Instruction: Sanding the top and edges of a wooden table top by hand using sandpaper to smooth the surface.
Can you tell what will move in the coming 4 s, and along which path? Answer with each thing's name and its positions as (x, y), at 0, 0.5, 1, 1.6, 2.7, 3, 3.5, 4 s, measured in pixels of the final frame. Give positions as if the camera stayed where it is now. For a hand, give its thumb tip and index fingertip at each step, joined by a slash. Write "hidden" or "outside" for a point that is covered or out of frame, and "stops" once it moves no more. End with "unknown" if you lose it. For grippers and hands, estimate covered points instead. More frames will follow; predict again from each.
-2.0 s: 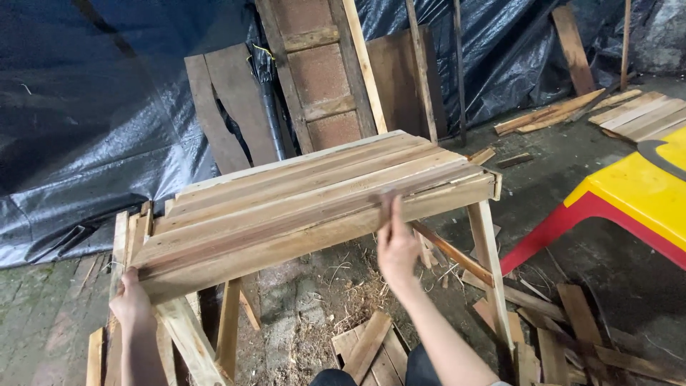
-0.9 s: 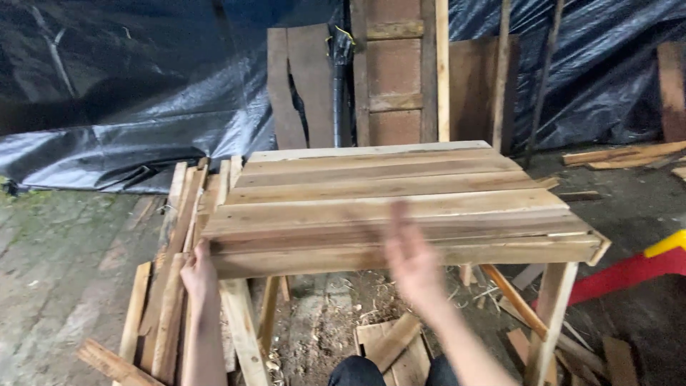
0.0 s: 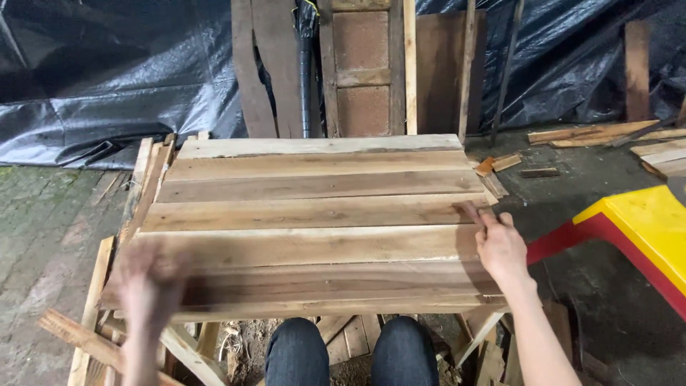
small piece of reddish-brown sandpaper: (467, 210) (377, 241) (406, 227) (379, 229) (308, 249) (273, 244) (327, 227) (156, 244)
left hand: (181, 260)/(155, 239) (221, 257)/(195, 233) (223, 256)/(198, 235) (221, 256)/(197, 234) (219, 254)/(198, 233) (213, 253)/(197, 233) (191, 273)/(167, 236) (179, 274)/(138, 249)
right hand: (485, 231)/(484, 212) (408, 255)/(383, 235) (413, 234)/(409, 232) (378, 232)/(385, 242) (315, 266)/(313, 261) (289, 250)/(283, 243) (333, 237)/(342, 228) (163, 252)/(166, 248)

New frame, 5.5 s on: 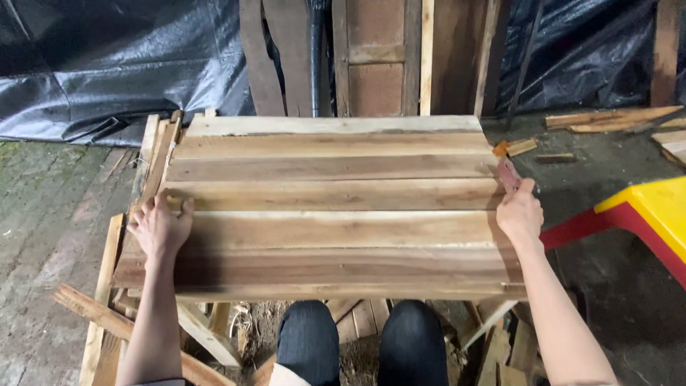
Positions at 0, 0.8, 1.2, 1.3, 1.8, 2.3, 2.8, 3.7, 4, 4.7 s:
wooden slatted table: (336, 196) (336, 196) (343, 200) (343, 199) (336, 157) (335, 131) (330, 121) (330, 172) (327, 193) (334, 196)
small piece of reddish-brown sandpaper: (507, 175) (618, 194) hidden hidden hidden hidden hidden outside hidden hidden
left hand: (190, 204)/(165, 193) (157, 298)/(133, 294) (155, 285)/(144, 299) (153, 283)/(142, 299) (161, 225)/(142, 228) (190, 224)/(173, 227) (212, 224)/(183, 216) (206, 287)/(171, 288) (200, 304)/(166, 309) (200, 310)/(174, 311)
right hand: (511, 193)/(520, 190) (610, 219)/(639, 204) (519, 326)/(567, 308) (494, 320)/(533, 299) (494, 262)/(500, 268) (488, 232)/(503, 230) (488, 216)/(499, 220) (490, 283)/(492, 296) (489, 303)/(491, 310) (489, 307)/(493, 316)

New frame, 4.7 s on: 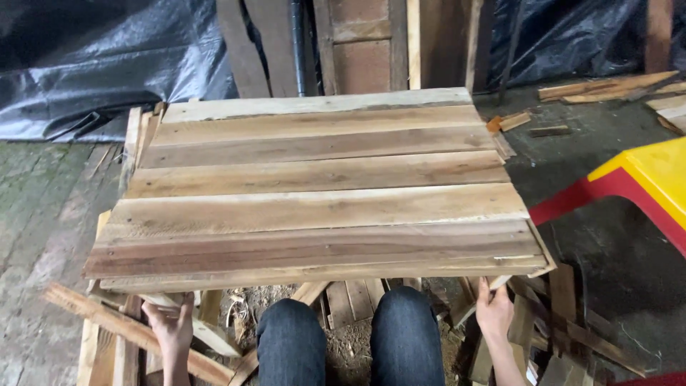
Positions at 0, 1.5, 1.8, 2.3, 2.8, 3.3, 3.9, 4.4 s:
small piece of reddish-brown sandpaper: hidden hidden (572, 187) (424, 153) (400, 134) (406, 115) (172, 110) (416, 100)
left hand: (189, 298)/(161, 300) (75, 246)/(106, 243) (113, 245)/(115, 256) (123, 248)/(77, 230) (221, 206)/(203, 183) (227, 204)/(206, 182) (225, 196)/(205, 178) (218, 205)/(199, 182)

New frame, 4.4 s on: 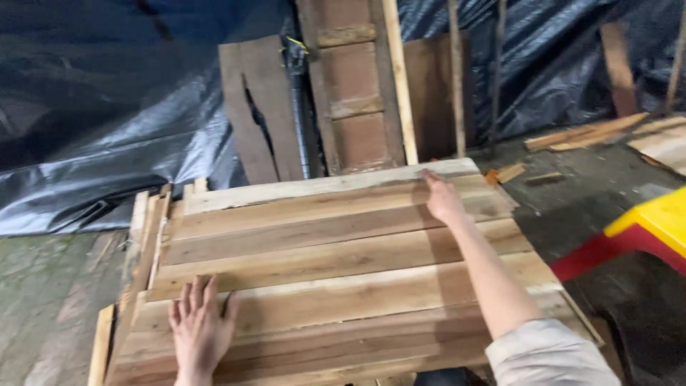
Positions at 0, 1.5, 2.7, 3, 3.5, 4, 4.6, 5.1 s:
small piece of reddish-brown sandpaper: (429, 177) (497, 242) (536, 280) (338, 291) (209, 302) (491, 200) (269, 271) hidden
left hand: (237, 299)/(216, 276) (241, 296)/(219, 280) (238, 298)/(219, 279) (232, 296)/(214, 279) (192, 306)/(186, 291) (229, 296)/(207, 280) (229, 293)/(207, 278) (134, 364)/(124, 354)
right hand: (439, 196)/(420, 171) (496, 269)/(490, 248) (562, 290)/(549, 286) (341, 315)/(340, 298) (216, 309)/(224, 306) (496, 219)/(498, 209) (267, 284)/(278, 262) (638, 313)/(612, 298)

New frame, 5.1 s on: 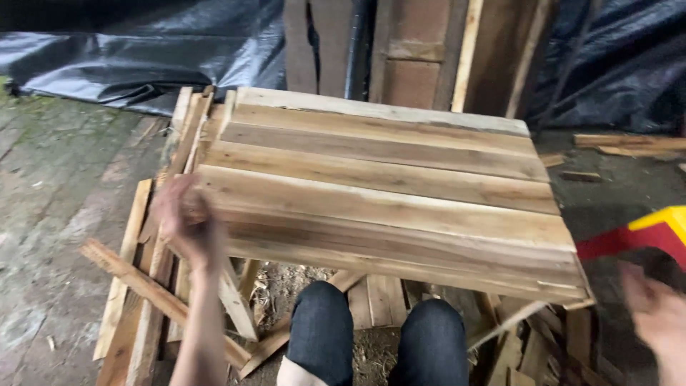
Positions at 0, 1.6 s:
wooden slatted table: (377, 177) (367, 216)
right hand: (629, 292)/(611, 275) (585, 238)/(585, 228)

